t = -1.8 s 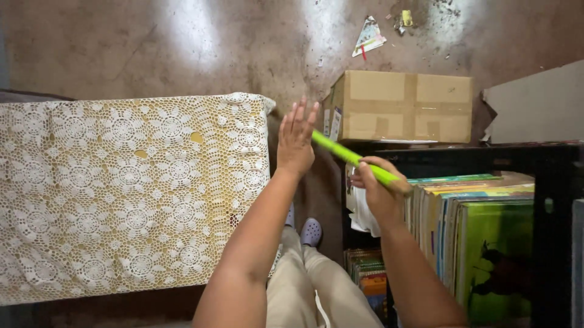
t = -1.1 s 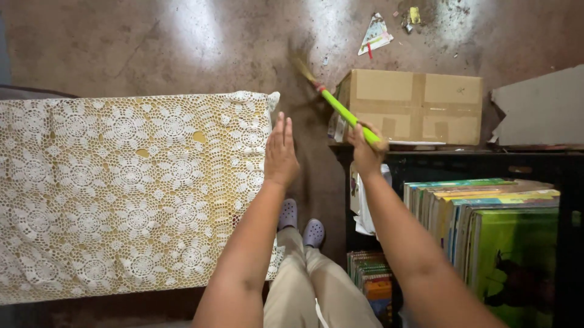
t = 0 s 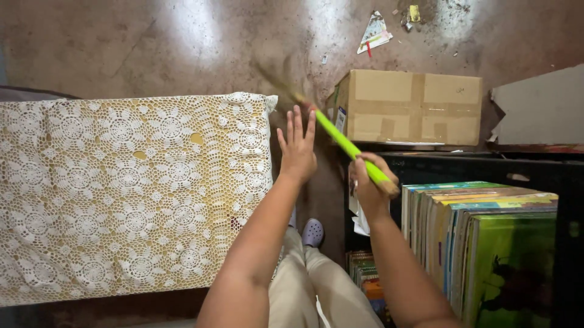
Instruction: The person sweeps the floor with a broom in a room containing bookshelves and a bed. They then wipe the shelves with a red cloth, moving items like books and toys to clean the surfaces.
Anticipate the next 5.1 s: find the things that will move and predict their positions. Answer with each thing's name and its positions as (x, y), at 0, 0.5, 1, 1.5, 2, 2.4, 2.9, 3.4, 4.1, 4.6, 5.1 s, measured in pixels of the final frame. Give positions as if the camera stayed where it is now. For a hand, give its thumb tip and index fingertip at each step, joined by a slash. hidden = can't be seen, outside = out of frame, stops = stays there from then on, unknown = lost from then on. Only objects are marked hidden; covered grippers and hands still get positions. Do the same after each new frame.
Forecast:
grass broom with green handle: (323, 121) (316, 120) (313, 116) (317, 64) (302, 56) (331, 83) (331, 22) (319, 88) (284, 78) (305, 10) (300, 72)
left hand: (305, 153)/(313, 113) (297, 154)/(308, 115) (298, 138)/(303, 97) (293, 121)/(289, 76) (316, 94)/(323, 51) (307, 86)/(314, 41) (312, 87)/(316, 43) (297, 99)/(301, 59) (272, 87)/(272, 57) (271, 67)/(266, 31) (271, 69)/(269, 36)
right hand: (353, 161)/(354, 157) (328, 126)/(331, 123) (344, 144)/(343, 142) (338, 83)/(337, 82) (379, 81)/(377, 83) (349, 95)/(353, 99) (389, 64)/(386, 65) (342, 102)/(343, 99) (312, 79)/(315, 79) (331, 40)/(330, 39) (319, 74)/(318, 74)

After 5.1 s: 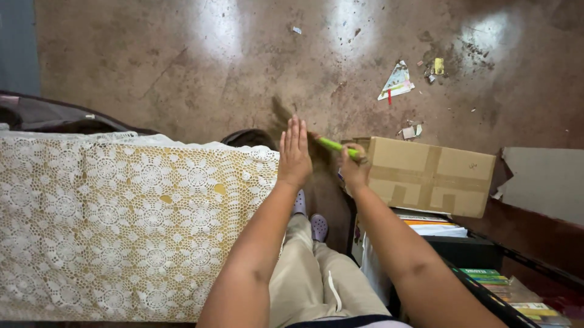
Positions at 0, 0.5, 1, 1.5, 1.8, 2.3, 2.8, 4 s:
grass broom with green handle: (326, 142) (324, 124) (302, 119) (245, 75) (218, 42) (134, 29) outside outside
left hand: (301, 148)/(304, 122) (313, 156)/(313, 122) (303, 136)/(295, 101) (280, 98)/(237, 68) (244, 54)/(201, 31) (205, 75)/(145, 55) outside/(122, 5) outside
right hand: (344, 147)/(343, 146) (368, 118)/(369, 115) (319, 102)/(325, 104) (281, 71)/(281, 67) (235, 53)/(232, 50) (176, 40)/(173, 39) outside outside

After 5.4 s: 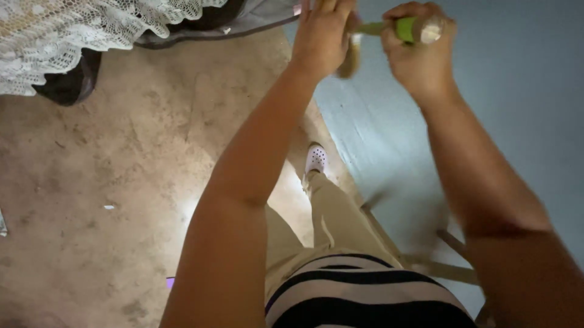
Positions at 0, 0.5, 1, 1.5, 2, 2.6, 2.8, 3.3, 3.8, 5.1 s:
grass broom with green handle: (370, 29) (286, 60) (272, 35) (196, 66) (167, 55) (140, 64) (125, 49) (102, 91) (49, 98) (126, 166)
left hand: (340, 36)/outside (208, 83)/(216, 27) (207, 86)/(192, 47) (183, 113)/(158, 79) (215, 96)/(213, 77) (201, 80)/(191, 64) (212, 77)/(197, 56) (156, 103)/(155, 94) (66, 117)/(79, 109) (151, 168)/(158, 160)
right hand: (385, 26)/(386, 18) (280, 68)/(290, 48) (304, 50)/(299, 33) (207, 86)/(201, 76) (200, 109)/(190, 95) (166, 75)/(157, 70) (163, 75)/(147, 70) (117, 114)/(106, 106) (57, 156)/(46, 144) (87, 214)/(83, 208)

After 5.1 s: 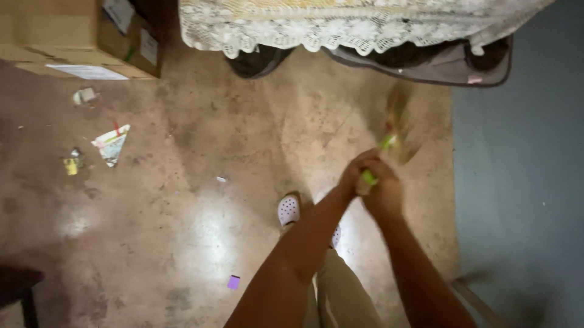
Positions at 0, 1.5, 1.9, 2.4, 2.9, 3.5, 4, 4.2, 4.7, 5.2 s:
grass broom with green handle: (388, 143) (271, 162) (248, 167) (208, 184) (185, 135) (221, 96) (225, 26) (221, 56) (198, 55) (87, 60)
left hand: (374, 155)/(379, 150) (260, 148)/(265, 123) (207, 146)/(212, 127) (193, 171)/(196, 147) (177, 144)/(174, 122) (208, 121)/(212, 94) (198, 99)/(204, 67) (189, 104)/(195, 73) (167, 110)/(170, 79) (123, 109)/(113, 72)
right hand: (356, 172)/(362, 164) (278, 159)/(281, 155) (303, 197)/(306, 192) (217, 187)/(217, 185) (249, 160)/(255, 152) (231, 114)/(235, 109) (237, 82)/(226, 76) (227, 95)/(223, 93) (214, 93)/(210, 84) (132, 63)/(122, 52)

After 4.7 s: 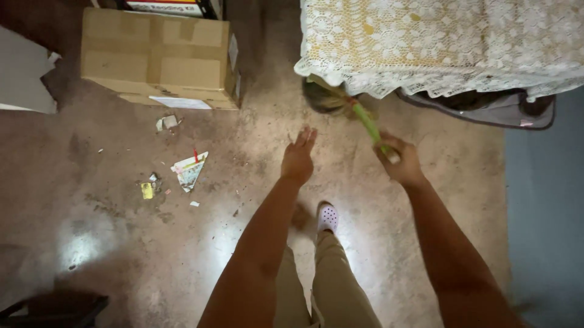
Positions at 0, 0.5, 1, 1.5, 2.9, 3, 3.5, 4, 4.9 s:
grass broom with green handle: (363, 117) (288, 125) (282, 131) (237, 141) (320, 140) (310, 150) (261, 161) (300, 170) (353, 111)
left hand: (306, 158)/(314, 131) (272, 157)/(273, 125) (218, 179)/(219, 145) (228, 178)/(229, 143) (257, 180)/(267, 148) (262, 183)/(272, 150) (247, 171)/(248, 137) (264, 175)/(275, 144) (321, 124)/(337, 83)
right hand: (375, 150)/(373, 142) (333, 130)/(331, 122) (273, 157)/(271, 155) (281, 154)/(282, 150) (330, 159)/(329, 158) (312, 171)/(311, 171) (309, 168)/(308, 160) (312, 174)/(310, 170) (399, 88)/(409, 84)

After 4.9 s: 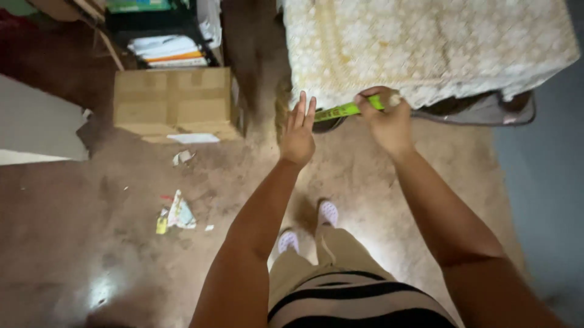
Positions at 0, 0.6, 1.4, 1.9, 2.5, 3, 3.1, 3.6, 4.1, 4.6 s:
grass broom with green handle: (324, 115) (314, 45) outside outside outside outside outside outside outside outside
left hand: (306, 132)/(312, 98) (320, 56)/(307, 48) outside outside outside outside outside outside outside outside
right hand: (355, 93)/(362, 90) (313, 20)/(317, 13) outside outside outside outside outside outside outside outside

